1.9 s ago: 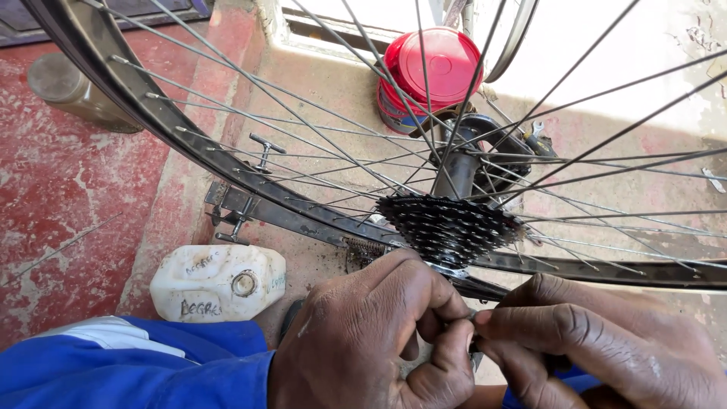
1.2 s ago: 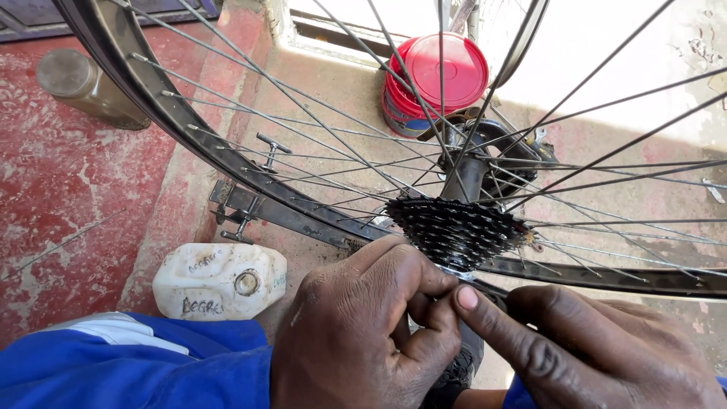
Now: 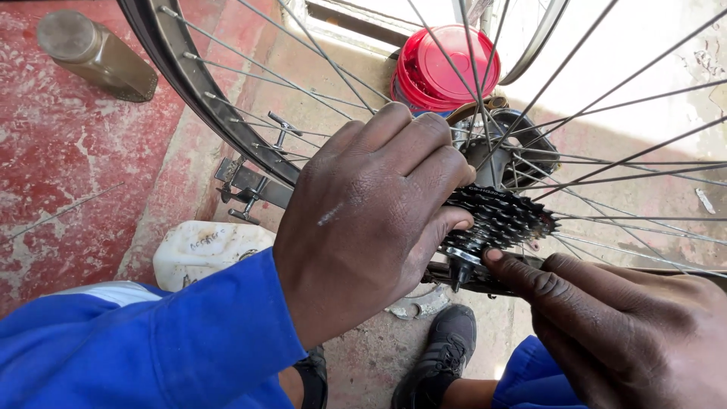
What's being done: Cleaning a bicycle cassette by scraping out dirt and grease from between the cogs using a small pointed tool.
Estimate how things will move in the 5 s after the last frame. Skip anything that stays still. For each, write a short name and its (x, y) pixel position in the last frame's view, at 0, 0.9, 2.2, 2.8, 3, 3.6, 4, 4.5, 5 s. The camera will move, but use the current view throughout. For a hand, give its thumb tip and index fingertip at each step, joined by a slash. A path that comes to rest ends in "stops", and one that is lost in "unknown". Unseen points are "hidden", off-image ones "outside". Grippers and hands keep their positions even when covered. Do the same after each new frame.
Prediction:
small dark scraping tool: (505, 276) (519, 281) (513, 282) (514, 282) (516, 285) (512, 280) (507, 278) (520, 289) (511, 282)
left hand: (460, 216)/(463, 184) (465, 217)/(475, 182) (450, 215)/(498, 193) (454, 215)/(494, 196) (457, 210)/(496, 195) (447, 236)/(503, 180) (466, 222)/(483, 194) (463, 223)/(465, 197) (461, 222)/(469, 192)
right hand: (548, 318)/(493, 266) (571, 320)/(518, 269) (567, 317)/(504, 268) (565, 313)/(504, 273) (570, 321)/(511, 274) (551, 313)/(502, 270) (553, 310)/(490, 266) (577, 327)/(507, 271) (543, 306)/(491, 265)

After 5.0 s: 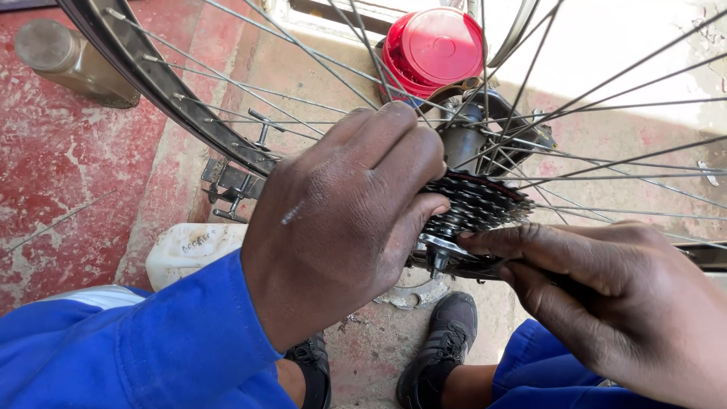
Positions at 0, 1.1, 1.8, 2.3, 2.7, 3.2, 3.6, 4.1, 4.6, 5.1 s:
small dark scraping tool: (493, 262) (514, 262) (508, 261) (498, 267) (481, 271) (480, 282) (481, 308) (500, 275) (504, 270) (503, 269)
left hand: (432, 203)/(431, 170) (400, 196)/(385, 180) (452, 250)/(457, 227) (456, 255)/(456, 244) (457, 250)/(448, 250) (462, 255)/(454, 265) (456, 281)/(458, 281) (441, 213)/(465, 150) (425, 203)/(452, 148) (431, 200)/(439, 158)
right hand: (527, 285)/(472, 246) (540, 283)/(497, 250) (533, 286)/(494, 259) (524, 293)/(489, 261) (514, 295)/(472, 261) (494, 308)/(476, 285) (507, 326)/(478, 315) (530, 303)/(485, 272) (537, 292)/(488, 263) (524, 287)/(483, 264)

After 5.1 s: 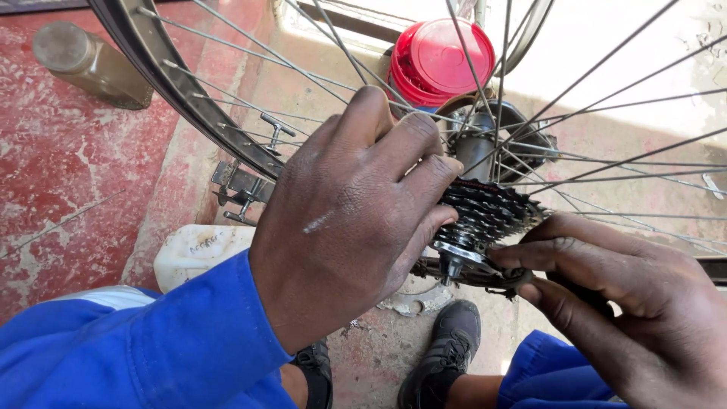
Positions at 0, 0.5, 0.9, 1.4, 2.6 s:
left hand: (445, 206)/(454, 165) (449, 206)/(458, 161) (447, 205)/(457, 165) (444, 209)/(452, 171) (408, 205)/(459, 163)
right hand: (534, 295)/(493, 271) (539, 293)/(497, 271) (545, 297)/(494, 272) (546, 301)/(502, 269) (553, 302)/(506, 276)

